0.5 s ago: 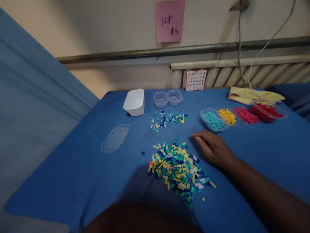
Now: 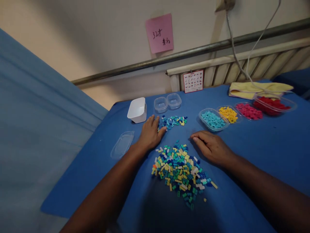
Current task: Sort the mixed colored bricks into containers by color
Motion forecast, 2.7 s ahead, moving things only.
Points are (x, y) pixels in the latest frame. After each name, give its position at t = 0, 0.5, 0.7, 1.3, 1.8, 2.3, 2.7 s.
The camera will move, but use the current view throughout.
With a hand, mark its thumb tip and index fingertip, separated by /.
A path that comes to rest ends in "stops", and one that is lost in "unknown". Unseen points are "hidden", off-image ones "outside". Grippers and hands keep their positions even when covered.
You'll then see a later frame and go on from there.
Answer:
small pile of mixed blue, teal and yellow bricks: (171, 122) (180, 120) (186, 120) (178, 122) (175, 124) (179, 128) (179, 128)
left hand: (167, 127)/(160, 117) (178, 118)/(177, 113) (187, 121)/(188, 117) (190, 142)/(189, 128) (198, 139)/(200, 129) (194, 161)/(196, 150) (169, 137)/(173, 133)
right hand: (195, 139)/(190, 139) (194, 138)/(190, 140) (194, 138)/(190, 140) (194, 140)/(192, 143) (195, 146)/(199, 154) (200, 139)/(193, 137) (199, 142)/(190, 137)

